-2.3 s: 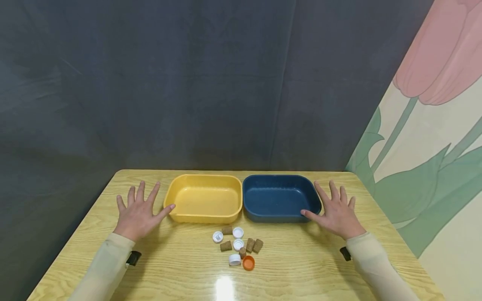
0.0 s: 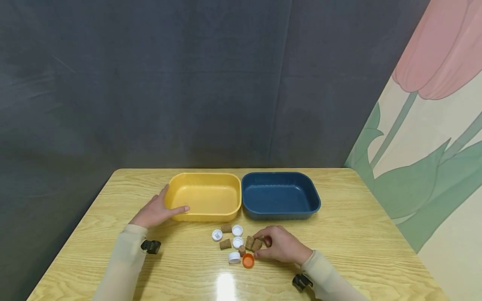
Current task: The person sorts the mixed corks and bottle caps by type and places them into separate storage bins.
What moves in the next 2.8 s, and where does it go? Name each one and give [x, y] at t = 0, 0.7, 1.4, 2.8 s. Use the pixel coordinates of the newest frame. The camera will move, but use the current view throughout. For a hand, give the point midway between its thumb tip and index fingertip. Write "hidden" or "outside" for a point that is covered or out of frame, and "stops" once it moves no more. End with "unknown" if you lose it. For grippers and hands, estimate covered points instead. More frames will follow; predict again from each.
brown cork: [257, 245] [258, 244] [265, 216] [267, 183]
right hand: [258, 248] [259, 246] [266, 218] [268, 186]

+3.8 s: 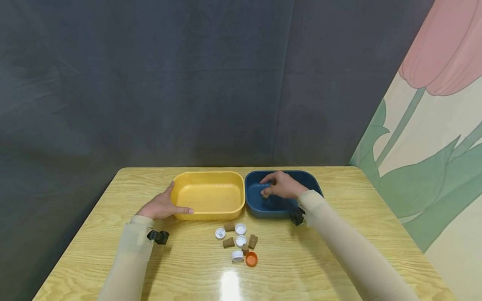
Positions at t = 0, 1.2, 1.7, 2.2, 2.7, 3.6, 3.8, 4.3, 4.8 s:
orange bottle cap: [252, 259] [252, 259] [252, 259] [251, 260] [251, 259] [239, 217] [233, 208] [216, 188] [208, 181]
right hand: [266, 189] [257, 258] [255, 263] [253, 263] [254, 262] [242, 220] [235, 211] [219, 191] [211, 183]

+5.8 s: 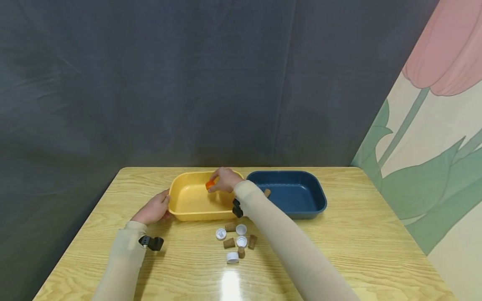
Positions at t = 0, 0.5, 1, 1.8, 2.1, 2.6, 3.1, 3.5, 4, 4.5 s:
right hand: [214, 186] [215, 188] [217, 187] [231, 227] [246, 240] [258, 243] stops

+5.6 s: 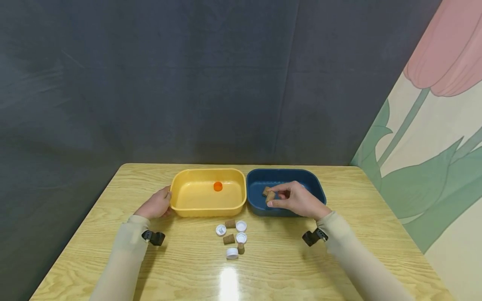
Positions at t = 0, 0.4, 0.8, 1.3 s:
brown cork: [270, 197] [273, 183] stops
right hand: [271, 199] [275, 185] stops

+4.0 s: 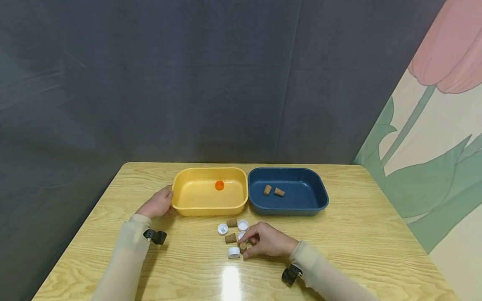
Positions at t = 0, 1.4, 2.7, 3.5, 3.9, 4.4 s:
brown cork: [243, 247] [247, 233] [273, 177] [279, 176] [281, 178] [281, 184]
right hand: [245, 252] [251, 234] [276, 182] [283, 180] stops

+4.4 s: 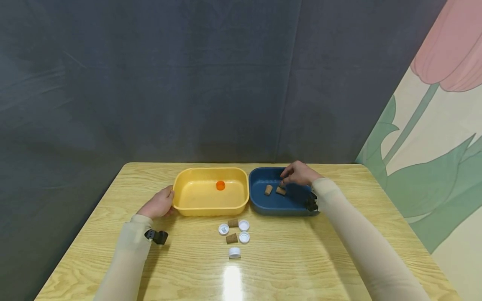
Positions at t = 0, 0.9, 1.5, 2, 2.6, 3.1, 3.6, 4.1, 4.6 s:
white bottle cap: [235, 253] [235, 253] [235, 253] [235, 253] [234, 253] [234, 253] [233, 250] [233, 242] [232, 219]
right hand: [287, 180] [282, 182] [263, 207] [247, 243] [241, 259] [240, 259] [239, 256] [240, 246] [238, 225]

